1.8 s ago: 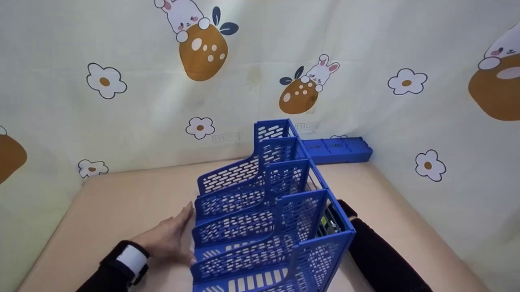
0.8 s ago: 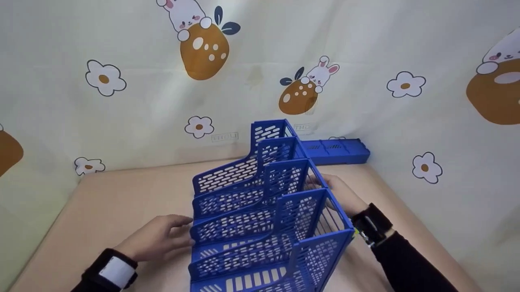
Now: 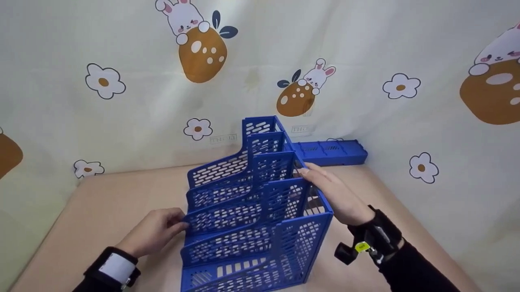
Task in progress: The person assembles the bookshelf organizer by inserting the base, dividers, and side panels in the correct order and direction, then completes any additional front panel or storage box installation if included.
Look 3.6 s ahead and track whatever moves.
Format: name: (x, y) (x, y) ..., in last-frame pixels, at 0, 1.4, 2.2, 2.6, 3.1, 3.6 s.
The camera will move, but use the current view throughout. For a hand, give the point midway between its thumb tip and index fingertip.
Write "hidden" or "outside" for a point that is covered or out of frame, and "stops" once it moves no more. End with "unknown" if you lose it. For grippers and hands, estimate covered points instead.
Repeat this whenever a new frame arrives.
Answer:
blue mesh file organizer: (253, 211) (247, 207) (236, 199) (238, 198) (244, 199) (247, 203)
left hand: (185, 228) (212, 222) (168, 201) (173, 205) (161, 137) (177, 137)
right hand: (293, 167) (304, 201) (273, 256) (318, 155) (305, 120) (300, 127)

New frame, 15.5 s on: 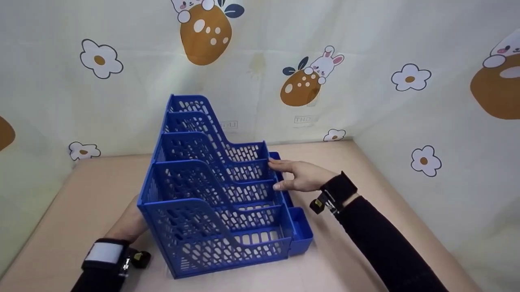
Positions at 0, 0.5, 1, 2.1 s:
blue mesh file organizer: (213, 195) (213, 195) (214, 194) (235, 175)
long blue storage tray: (292, 209) (291, 210) (290, 208) (249, 252)
right hand: (268, 177) (268, 179) (267, 182) (296, 213)

